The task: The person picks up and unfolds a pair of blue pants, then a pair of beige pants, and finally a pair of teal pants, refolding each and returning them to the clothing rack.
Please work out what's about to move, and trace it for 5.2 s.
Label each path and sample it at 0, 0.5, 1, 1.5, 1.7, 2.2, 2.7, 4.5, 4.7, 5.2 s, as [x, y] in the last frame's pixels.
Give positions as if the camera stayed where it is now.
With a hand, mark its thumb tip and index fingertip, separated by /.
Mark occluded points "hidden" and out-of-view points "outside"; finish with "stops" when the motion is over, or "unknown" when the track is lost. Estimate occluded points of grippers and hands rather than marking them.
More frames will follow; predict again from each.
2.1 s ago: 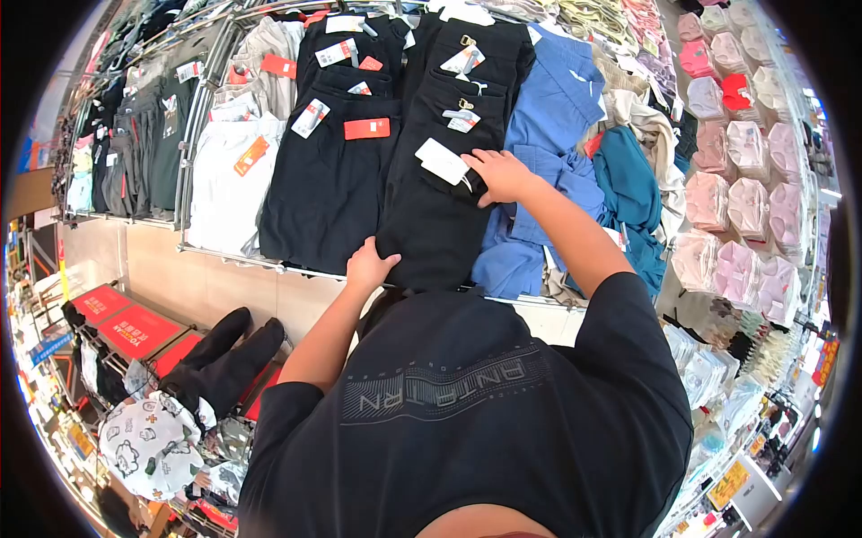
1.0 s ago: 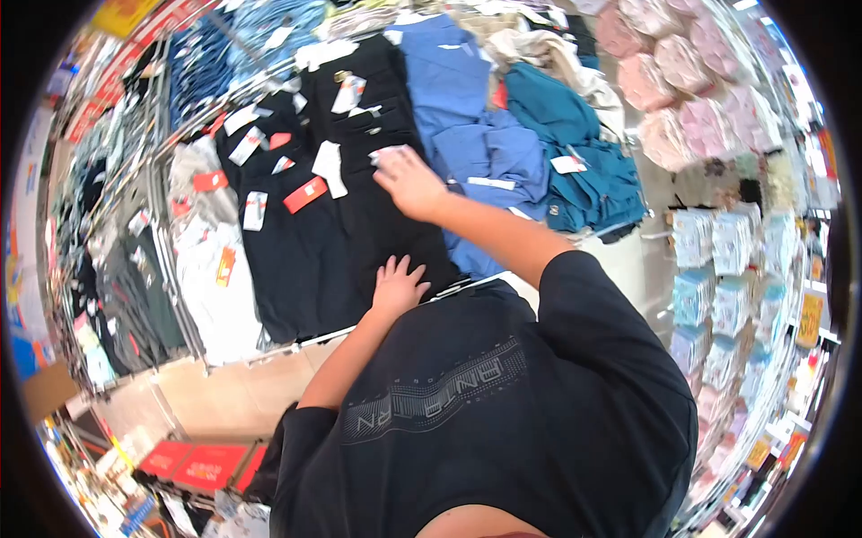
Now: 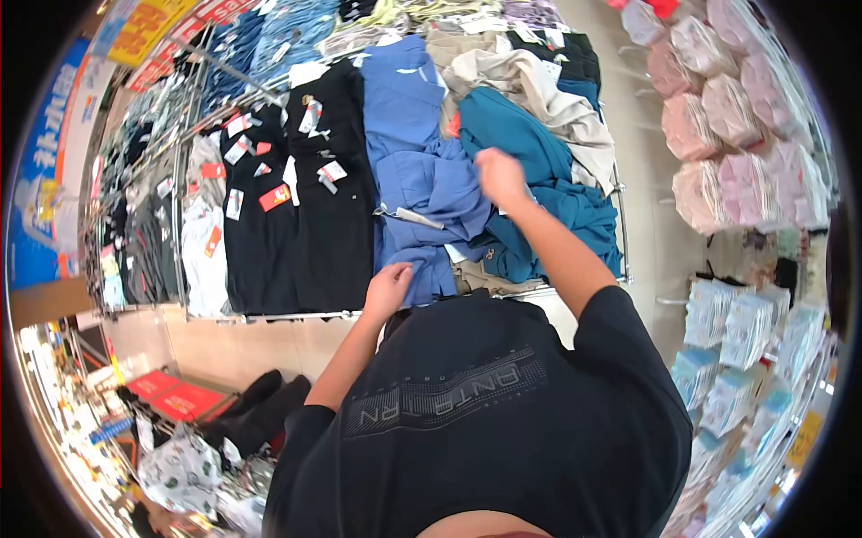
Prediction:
blue pants: [431, 195] [431, 195] [465, 217] [500, 233] [516, 229] [493, 153] [477, 232] [228, 257] [268, 243] [352, 241]
left hand: [409, 270]/[408, 263] [423, 222]/[415, 227] [447, 256]/[446, 223] [445, 290]/[444, 283] [469, 270]/[463, 260] [302, 188]/[323, 145] [381, 299]/[405, 272] [97, 339]/[101, 313] [134, 301]/[147, 287] [246, 273]/[253, 269]
right hand: [478, 159]/[482, 163] [460, 249]/[449, 222] [494, 242]/[491, 237] [574, 304]/[578, 295] [587, 272]/[591, 269] [622, 70]/[613, 68] [522, 143]/[516, 153] [371, 180]/[351, 182] [422, 141]/[399, 133] [504, 218]/[502, 220]

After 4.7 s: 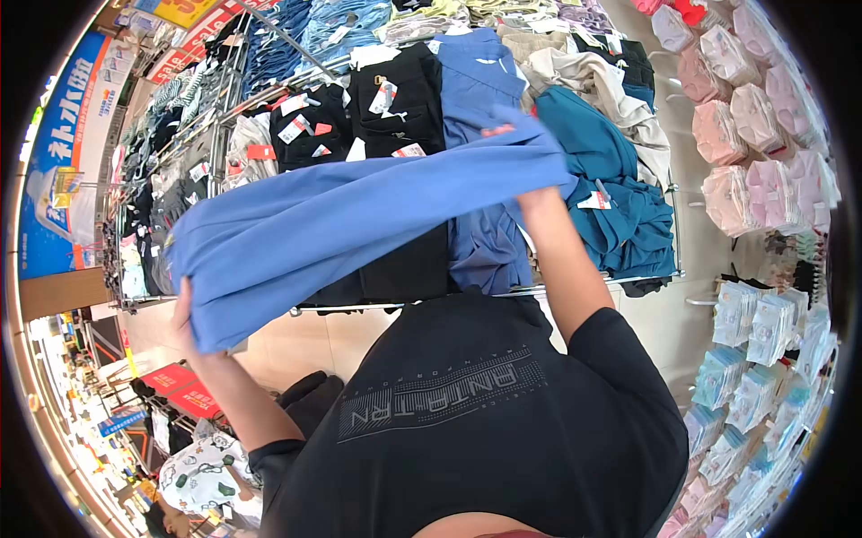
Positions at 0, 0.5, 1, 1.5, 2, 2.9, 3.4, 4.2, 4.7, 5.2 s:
blue pants: [350, 222] [402, 233] [388, 239] [335, 246] [362, 237] [365, 236] [318, 246] [396, 218] [417, 210] [443, 248]
blue pants: [522, 168] [522, 168] [522, 168] [522, 168] [524, 167] [625, 175] stops
left hand: [181, 281]/[196, 265] [309, 258]/[315, 254] [275, 262]/[280, 256] [204, 277]/[202, 279] [268, 263]/[265, 264] [272, 260]/[269, 259] [199, 272]/[200, 263] [352, 234]/[345, 238] [355, 247]/[346, 252] [405, 190]/[414, 181]
right hand: [531, 127]/[507, 117] [580, 211]/[575, 213] [544, 190]/[566, 177] [520, 205]/[533, 180] [522, 198]/[530, 188] [692, 168]/[696, 161] [467, 197]/[466, 193] [453, 199]/[469, 195] [498, 180]/[501, 173] [512, 247]/[494, 234]

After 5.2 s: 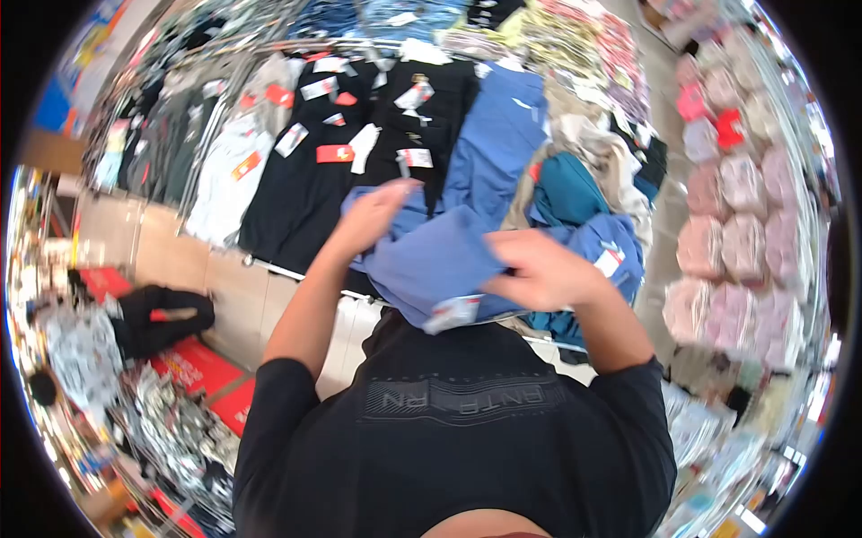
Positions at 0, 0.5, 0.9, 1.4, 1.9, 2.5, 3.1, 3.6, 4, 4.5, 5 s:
blue pants: [428, 262] [613, 217] [631, 218] [472, 206] [482, 195] stops
blue pants: [603, 249] [603, 249] [603, 249] [603, 249] [603, 249] [616, 270] [586, 265] [610, 269] [580, 297] [552, 297] [544, 294]
left hand: [405, 192]/[415, 188] [523, 284]/[526, 262] [507, 263]/[510, 247] [432, 282]/[429, 266] [445, 306]/[457, 292] [567, 275]/[560, 247] [519, 259]/[541, 223] [520, 263]/[551, 249] [491, 334]/[522, 323] [481, 326]/[480, 302] [466, 333]/[460, 324]
right hand: [487, 284]/[476, 266] [744, 176]/[740, 144] [767, 200]/[767, 162] [533, 120]/[530, 101] [578, 264]/[582, 251] [546, 289]/[550, 283] [597, 302]/[600, 298] [665, 281]/[658, 290] [620, 315]/[624, 323] [571, 346]/[582, 327] [584, 323]/[589, 314]

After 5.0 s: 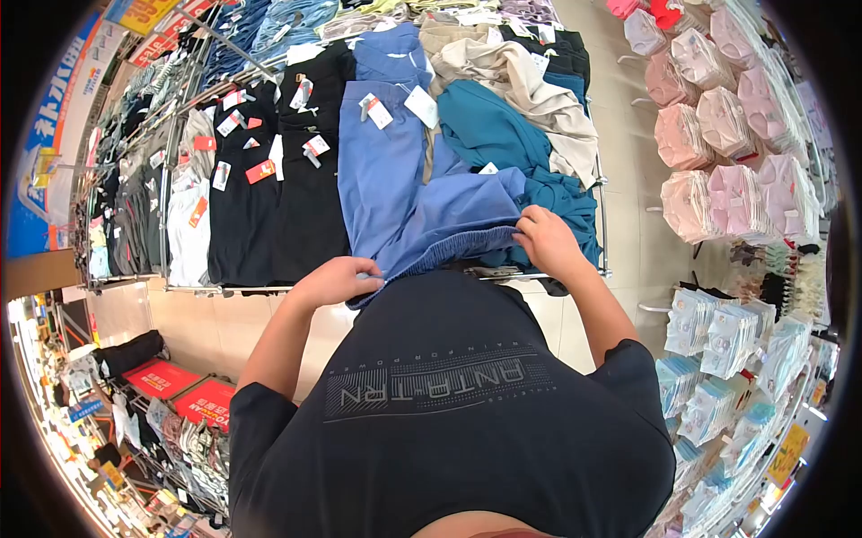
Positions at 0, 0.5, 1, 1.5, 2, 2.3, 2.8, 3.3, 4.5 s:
blue pants: [451, 222] [437, 210] [426, 185] [359, 209] [198, 218] [161, 233] [262, 284] [295, 342] [380, 195]
left hand: [376, 287]/[375, 280] [311, 249]/[303, 250] [338, 277]/[340, 265] [284, 216]/[303, 217] [98, 265]/[111, 236] [70, 316]/[54, 297] [152, 373]/[152, 333] [223, 439]/[212, 404] [378, 277]/[387, 249]
right hand: [520, 240]/[522, 229] [491, 180]/[511, 179] [375, 102]/[408, 88] [264, 290]/[263, 263] [304, 246]/[310, 237] [290, 202]/[295, 190] [368, 255]/[368, 247] [356, 253]/[348, 233] [365, 175]/[358, 160]

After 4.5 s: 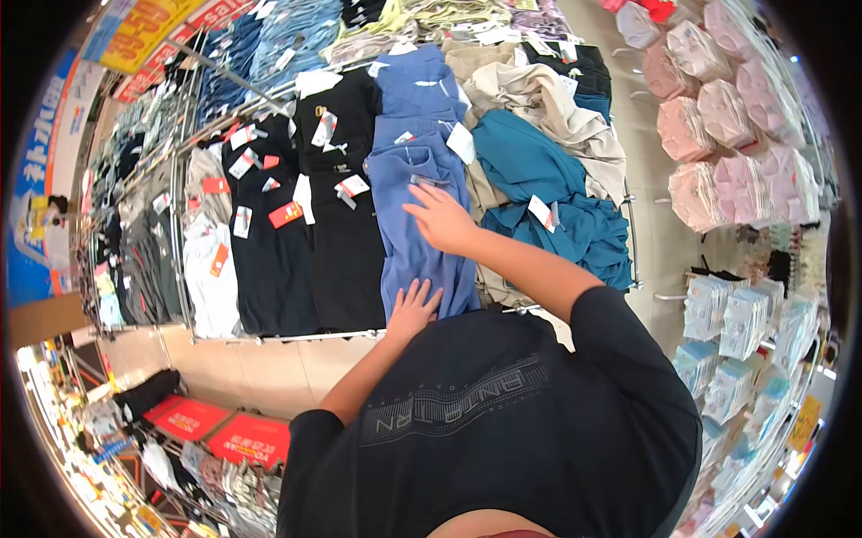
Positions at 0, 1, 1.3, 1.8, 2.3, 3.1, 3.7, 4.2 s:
teal pants: [528, 157] [528, 157] [528, 157] [528, 157] [535, 180] [535, 198] [545, 224] [532, 208]
teal pants: [566, 238] [566, 238] [566, 238] [575, 247] [592, 248] stops
left hand: [434, 317]/[440, 289] [444, 313]/[451, 303] [459, 306]/[459, 300] [549, 250]/[527, 244] [560, 161]/[516, 163] [560, 201]/[536, 198] [602, 224]/[580, 228] [589, 182]/[557, 205]
right hand: [419, 222]/[409, 206] [431, 222]/[420, 195] [527, 283]/[525, 263] [650, 330]/[647, 321] [659, 316]/[655, 310] [683, 252]/[677, 250] [709, 220]/[703, 217] [697, 180]/[691, 178]

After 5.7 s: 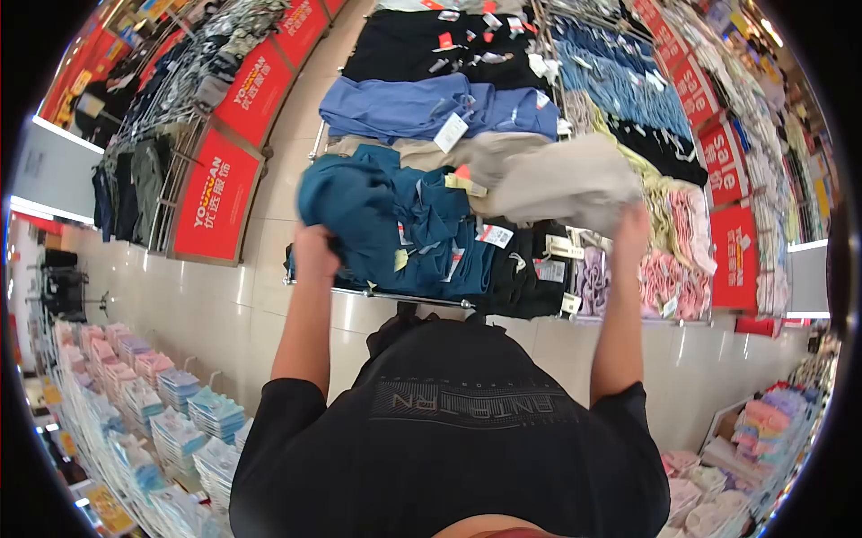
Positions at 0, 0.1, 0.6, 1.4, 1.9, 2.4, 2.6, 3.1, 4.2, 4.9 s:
teal pants: [353, 208] [400, 212] [463, 255] [463, 255] [473, 251] [438, 261] [418, 249] [434, 261] stops
teal pants: [343, 262] [343, 262] [343, 262] [343, 262] [343, 262] [343, 262] [343, 262] [343, 262] [314, 253] [329, 240]
beige pants: [559, 182] [598, 174] [589, 235] [569, 174] [608, 193] [545, 180] [545, 180] [545, 180] [536, 164] [653, 192]
left hand: [330, 228]/[329, 204] [380, 223]/[378, 196] [415, 202]/[414, 178] [345, 258]/[360, 252] [430, 221]/[440, 204] [395, 223]/[411, 234] [404, 200]/[408, 192] [358, 263]/[351, 270] [305, 235]/[290, 225] [292, 246]/[288, 245]
right hand: [625, 203]/[625, 198] [672, 210]/[671, 202] [610, 254]/[611, 251] [572, 187]/[585, 179] [640, 194]/[653, 185] [397, 234]/[410, 218] [393, 260]/[385, 258] [469, 230]/[465, 230] [554, 211]/[578, 195] [740, 213]/[751, 207]

